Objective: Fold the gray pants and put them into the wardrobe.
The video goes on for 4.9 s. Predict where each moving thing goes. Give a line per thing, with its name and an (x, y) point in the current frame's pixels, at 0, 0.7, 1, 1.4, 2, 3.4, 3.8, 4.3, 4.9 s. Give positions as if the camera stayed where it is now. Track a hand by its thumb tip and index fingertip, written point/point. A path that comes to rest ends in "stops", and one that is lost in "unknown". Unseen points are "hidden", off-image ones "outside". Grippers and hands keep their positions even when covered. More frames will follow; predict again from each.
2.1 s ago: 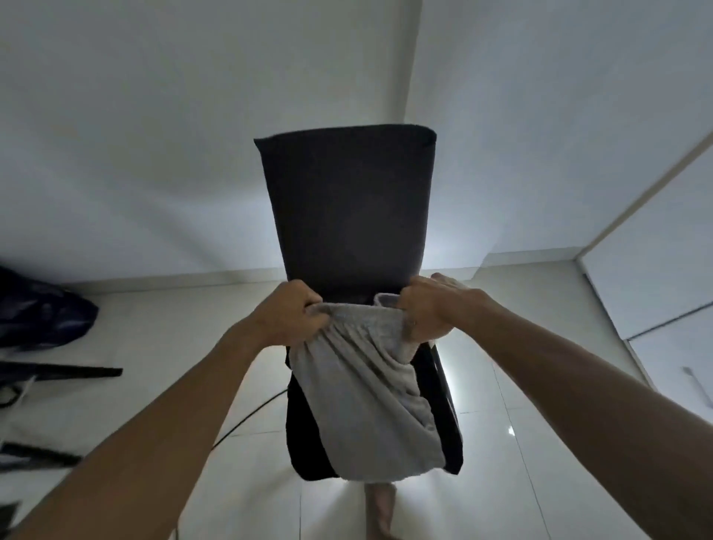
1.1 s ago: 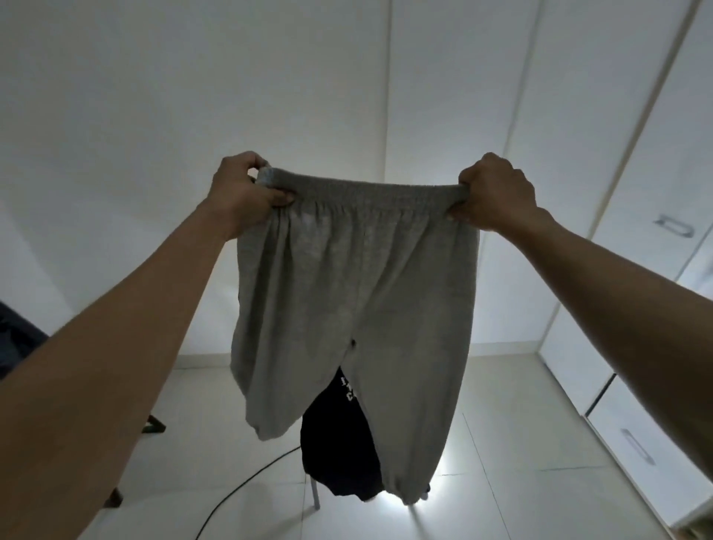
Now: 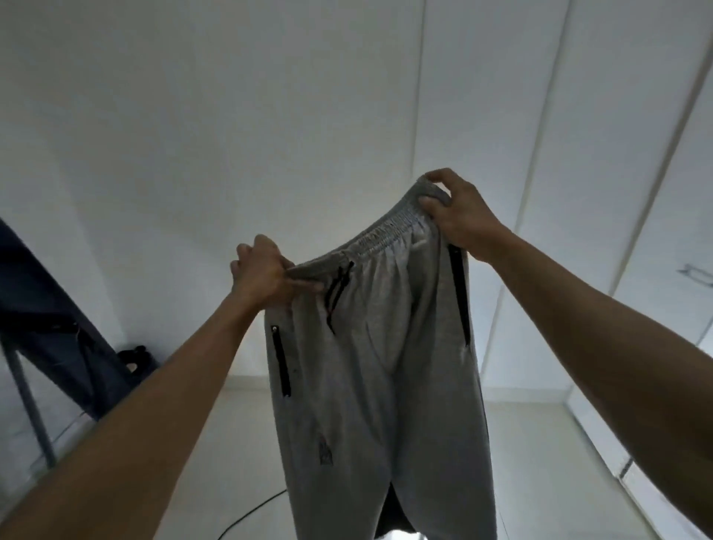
gray sweatpants: (379, 390) (338, 366) (343, 370) (361, 359) (340, 358) (331, 358) (334, 374) (358, 413) (367, 494)
left hand: (327, 286)/(285, 271) (294, 254)/(280, 239) (293, 248)/(262, 247) (293, 226)/(277, 220) (345, 218)/(335, 231) (294, 230)/(295, 226) (283, 261)/(288, 266) (306, 340)/(306, 357) (327, 412)/(333, 419)
right hand: (423, 196)/(419, 179) (451, 247)/(447, 256) (424, 248)/(448, 260) (426, 222)/(429, 214) (356, 231)/(361, 235) (341, 235)/(342, 218) (345, 261)/(356, 254) (380, 335)/(394, 347) (389, 412)/(401, 424)

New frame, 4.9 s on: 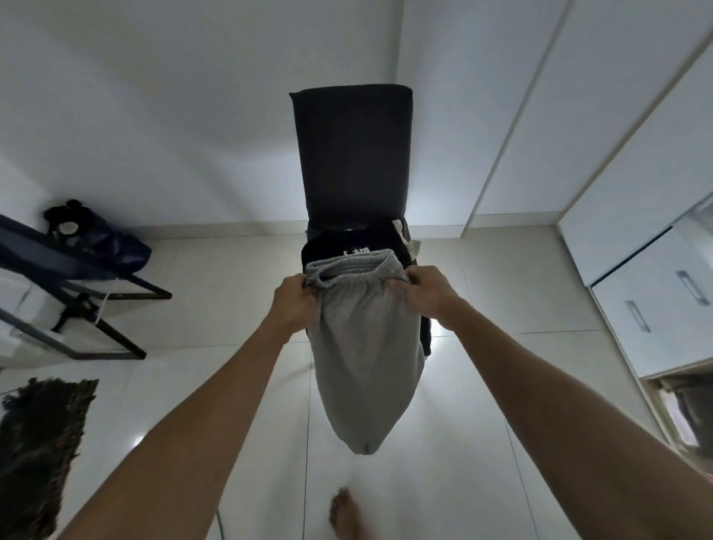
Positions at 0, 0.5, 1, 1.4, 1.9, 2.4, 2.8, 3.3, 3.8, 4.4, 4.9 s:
gray sweatpants: (363, 345) (367, 292) (368, 272) (367, 280) (365, 287) (365, 298) (366, 314) (371, 347) (374, 395) (370, 408) (372, 410)
left hand: (307, 287)/(316, 294) (334, 250)/(337, 255) (337, 233)/(341, 236) (340, 234)/(332, 244) (334, 293)/(330, 305) (340, 339)/(335, 339) (353, 369)/(349, 370) (366, 424)/(359, 423) (377, 497)/(367, 486) (372, 531)/(370, 524) (372, 539)/(374, 539)
right hand: (389, 281)/(406, 294) (386, 246)/(391, 258) (378, 222)/(382, 232) (375, 231)/(380, 240) (385, 289)/(392, 292) (391, 341)/(392, 334) (380, 371)/(381, 364) (392, 428)/(389, 417) (391, 493)/(392, 486) (391, 526)/(405, 523) outside

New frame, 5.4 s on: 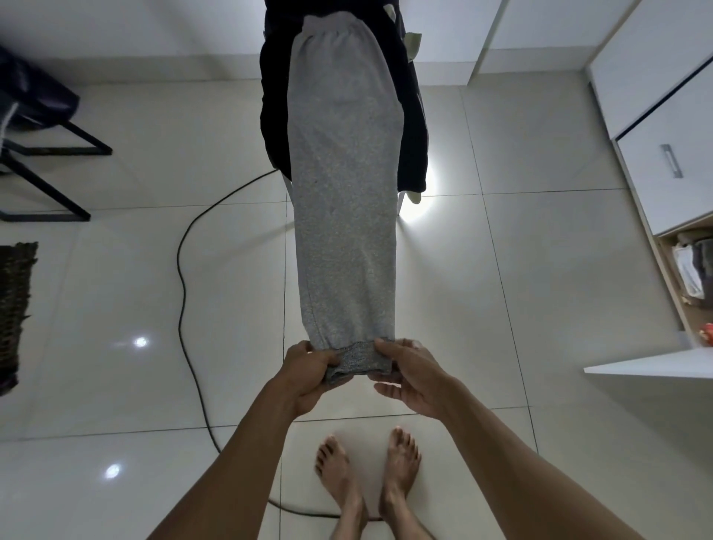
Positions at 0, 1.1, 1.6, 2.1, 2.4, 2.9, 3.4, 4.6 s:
gray sweatpants: (345, 200) (328, 74) (344, 29) (341, 48) (339, 82) (338, 73) (341, 98) (343, 105)
left hand: (340, 363)/(336, 350) (313, 125)/(316, 118) outside/(321, 27) outside/(311, 15) (314, 27)/(311, 44) (310, 62)/(295, 78) (315, 156)/(305, 151) (313, 159)/(305, 166)
right hand: (371, 346)/(383, 350) (349, 155)/(356, 161) (364, 0)/(363, 23) outside/(349, 13) (345, 29)/(346, 38) (355, 53)/(369, 68) (377, 159)/(383, 162) (378, 152)/(399, 150)

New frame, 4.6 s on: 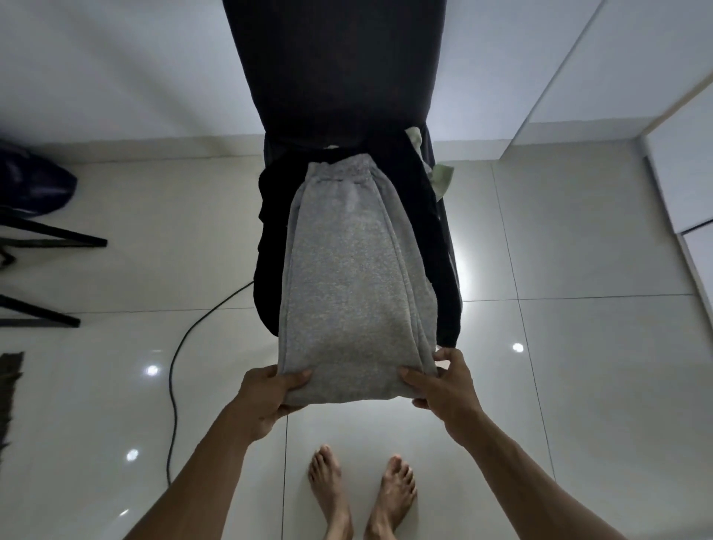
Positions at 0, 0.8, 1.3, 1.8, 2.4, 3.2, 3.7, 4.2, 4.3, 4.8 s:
gray sweatpants: (354, 289) (351, 203) (351, 199) (345, 191) (349, 199) (346, 190) (345, 193) (361, 175) (382, 161) hidden
left hand: (312, 376)/(304, 372) (299, 182)/(289, 182) (290, 140)/(292, 163) (289, 186)/(280, 214) (279, 205)/(274, 236) (298, 165)/(293, 211) (306, 175)/(308, 192) (319, 138)/(321, 165) (337, 113)/(341, 143) unknown
right hand: (401, 370)/(428, 360) (397, 180)/(406, 184) (390, 137)/(397, 158) (405, 185)/(413, 203) (420, 195)/(426, 218) (380, 181)/(391, 208) (371, 178)/(379, 200) (401, 176)/(402, 181) (428, 153)/(426, 172) unknown

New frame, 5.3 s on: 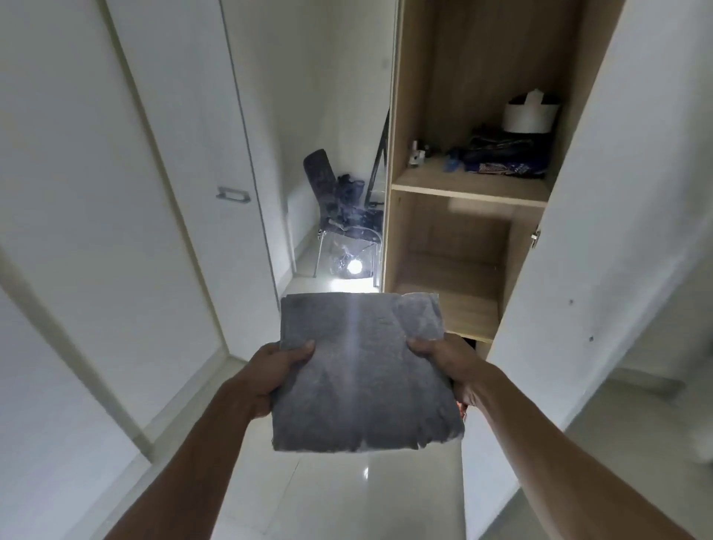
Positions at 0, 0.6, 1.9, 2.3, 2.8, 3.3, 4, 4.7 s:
gray sweatpants: (363, 373) (430, 311) (451, 265) (448, 265) (449, 267) (446, 261) (446, 261) hidden
left hand: (318, 347)/(320, 358) (399, 278)/(404, 296) (434, 247)/(426, 249) (445, 243)/(438, 243) (444, 257)/(444, 248) (436, 262)/(435, 256) (398, 226)/(395, 215) (65, 405)/(32, 372)
right hand: (405, 343)/(406, 344) (456, 299)/(460, 307) (468, 253)/(468, 256) (456, 248)/(463, 241) (456, 256)/(461, 249) (457, 264)/(463, 256) (440, 224)/(443, 215) (257, 307)/(253, 280)

